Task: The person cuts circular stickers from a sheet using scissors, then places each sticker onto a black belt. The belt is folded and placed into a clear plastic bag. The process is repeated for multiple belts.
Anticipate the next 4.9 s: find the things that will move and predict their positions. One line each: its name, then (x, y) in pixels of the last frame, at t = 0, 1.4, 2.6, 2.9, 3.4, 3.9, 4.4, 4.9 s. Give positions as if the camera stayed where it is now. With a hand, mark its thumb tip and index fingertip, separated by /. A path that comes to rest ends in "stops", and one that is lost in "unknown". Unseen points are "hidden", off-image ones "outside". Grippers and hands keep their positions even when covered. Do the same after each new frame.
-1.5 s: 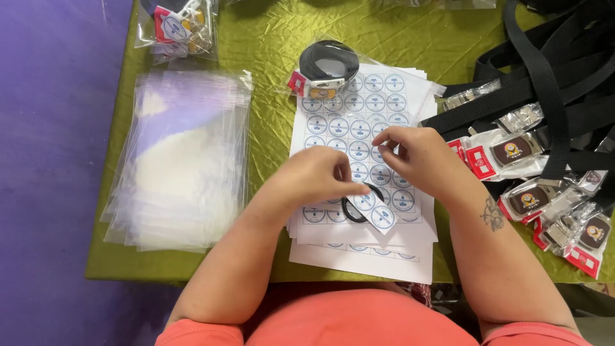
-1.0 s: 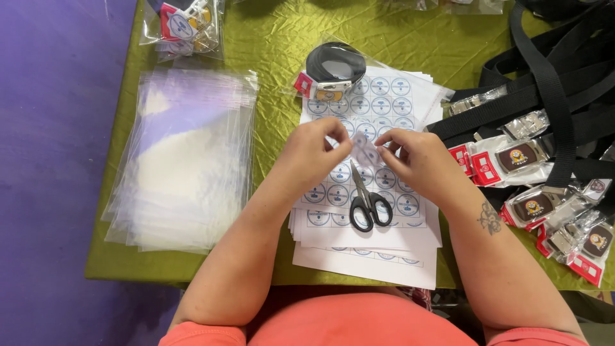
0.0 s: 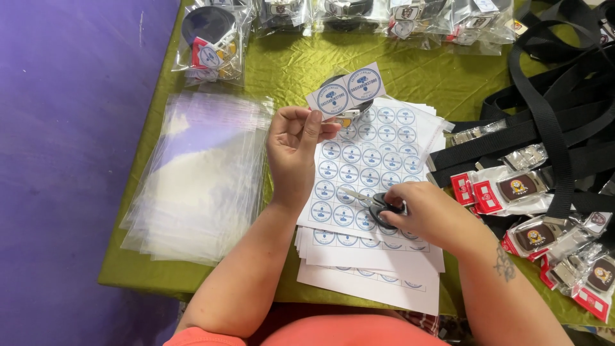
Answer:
black-handled scissors: (376, 203) (374, 182) (376, 186) (376, 185) (375, 184) (374, 183) (367, 185) (369, 186)
round blue logo sticker: (332, 100) (332, 130) (359, 151) (360, 150) (358, 148) (356, 147) (344, 154) (347, 157)
round blue logo sticker: (364, 84) (365, 116) (392, 143) (392, 142) (389, 138) (387, 137) (377, 141) (382, 146)
left hand: (315, 114)/(312, 118) (347, 134)/(345, 131) (368, 157)/(368, 152) (370, 157)/(369, 150) (370, 150)/(369, 151) (371, 152)/(370, 148) (351, 146)/(346, 149) (355, 152)/(347, 159)
right hand: (387, 216)/(388, 203) (353, 195)/(360, 187) (366, 205)/(356, 190) (367, 204)/(356, 189) (361, 201)/(358, 192) (357, 197)/(359, 195) stops

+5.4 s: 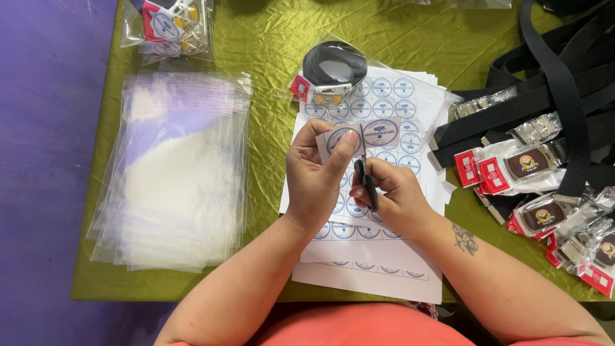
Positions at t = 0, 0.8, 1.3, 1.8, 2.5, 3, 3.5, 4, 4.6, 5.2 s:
black-handled scissors: (365, 170) (360, 171) (355, 195) stops
round blue logo sticker: (340, 141) (328, 132) (310, 115) (366, 154) (363, 176) stops
round blue logo sticker: (381, 133) (366, 123) (347, 108) (436, 141) (383, 110) (339, 100) (324, 96) (315, 99) (314, 101) (310, 100)
left hand: (349, 139)/(340, 146) (347, 128)/(334, 133) (330, 112)/(318, 100) (387, 165)/(386, 154) (325, 132)/(284, 85) (324, 131)/(287, 88) stops
right hand: (351, 188)/(355, 190) (347, 188)/(353, 191) (368, 200)/(367, 187) (448, 144)/(456, 123) (396, 112)/(392, 103) (348, 97)/(346, 88) (339, 98)/(335, 85) (330, 100)/(331, 89) (343, 116)/(330, 107) (341, 117)/(326, 105)

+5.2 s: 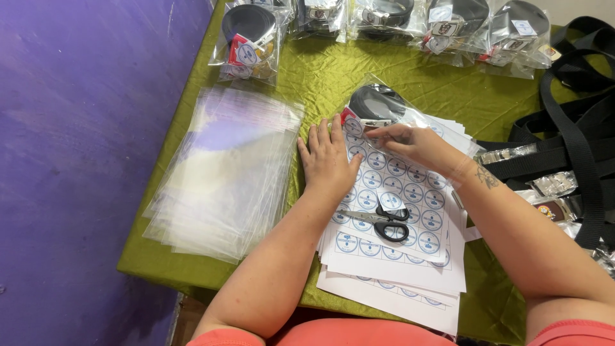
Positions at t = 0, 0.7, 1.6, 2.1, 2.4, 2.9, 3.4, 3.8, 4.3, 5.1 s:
round blue logo sticker: (353, 128) (353, 127) (372, 140) (380, 146) (381, 145) hidden hidden hidden hidden hidden
coiled black belt in clear bag: (375, 108) (375, 108) (389, 123) (369, 119) (369, 119) (378, 123) (385, 157) (384, 157) (383, 155) (396, 142)
left hand: (360, 157)/(336, 118) (360, 158)/(339, 123) (401, 115)/(386, 108) (383, 79)/(374, 85) (382, 84)/(378, 86) (373, 75)/(370, 79) (353, 132)/(354, 137) (362, 122)/(356, 123) (355, 122)/(353, 117) (370, 110)/(369, 101)
right hand: (380, 145)/(367, 134) (429, 144)/(415, 140) (434, 130)/(428, 131) (426, 123)/(424, 127) (426, 124)/(424, 127) (436, 124)/(435, 127) (433, 134)/(434, 135) (432, 134)/(436, 131) (432, 139)/(434, 132) (463, 125)/(464, 116)

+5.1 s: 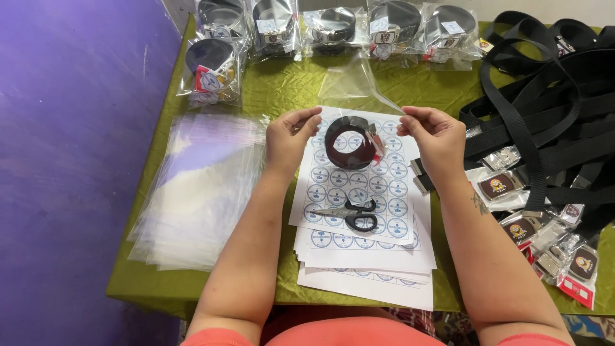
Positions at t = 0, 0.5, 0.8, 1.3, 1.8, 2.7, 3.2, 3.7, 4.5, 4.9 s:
round blue logo sticker: hidden hidden hidden hidden hidden (334, 145) hidden hidden hidden (270, 106)
coiled black belt in clear bag: (353, 143) (334, 136) (322, 137) (330, 139) (335, 148) (341, 114) (358, 141) (352, 138) (336, 93) (278, 84)
left hand: (320, 118)/(319, 109) (307, 115)/(306, 117) (297, 115)/(299, 115) (304, 116)/(304, 115) (306, 109)/(311, 108) (316, 115)/(324, 120) (340, 140)/(336, 120) (332, 125)/(332, 124) (266, 118)/(255, 110) (252, 119)/(242, 114)
right hand: (404, 119)/(403, 112) (418, 110)/(421, 117) (382, 133)/(387, 124) (385, 128)/(395, 104) (390, 127)/(389, 128) (406, 122)/(396, 126) (372, 135)/(373, 127) (367, 140)/(367, 134) (348, 99)/(352, 99) (289, 84)/(296, 86)

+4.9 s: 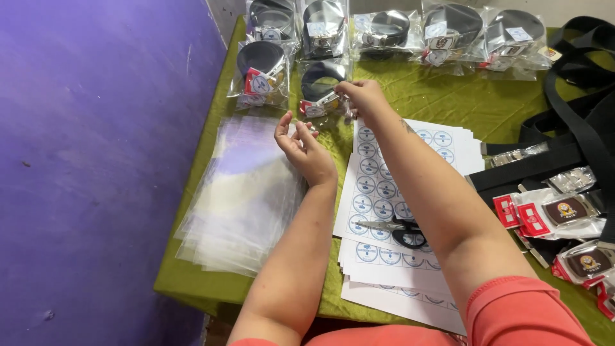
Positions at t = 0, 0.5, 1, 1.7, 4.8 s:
round blue logo sticker: (313, 111) (312, 112) (311, 110) (305, 103) (326, 105)
coiled black belt in clear bag: (323, 88) (322, 91) (321, 92) (316, 86) (340, 86)
right hand: (335, 89)/(341, 91) (336, 91)/(345, 97) (328, 123)/(330, 86) (335, 116)/(319, 87) outside

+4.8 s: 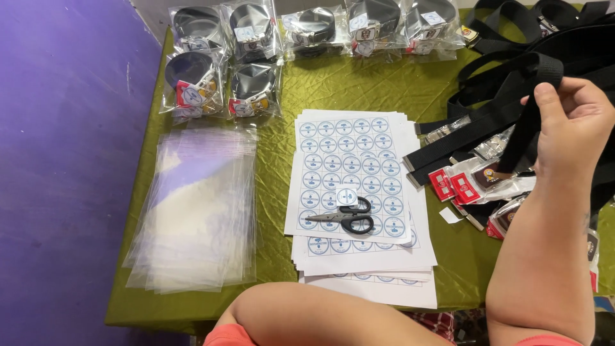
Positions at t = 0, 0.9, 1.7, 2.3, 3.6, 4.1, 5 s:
black belt with silver buckle: (533, 101) (408, 104) (398, 109) (392, 140) (374, 139) (379, 104) (339, 104)
right hand: (538, 86)/(539, 85) (482, 57)/(475, 52) (460, 72)/(453, 65) (438, 86)/(417, 78) (381, 143)/(375, 138) (440, 109)/(399, 93) (396, 150)/(378, 122)

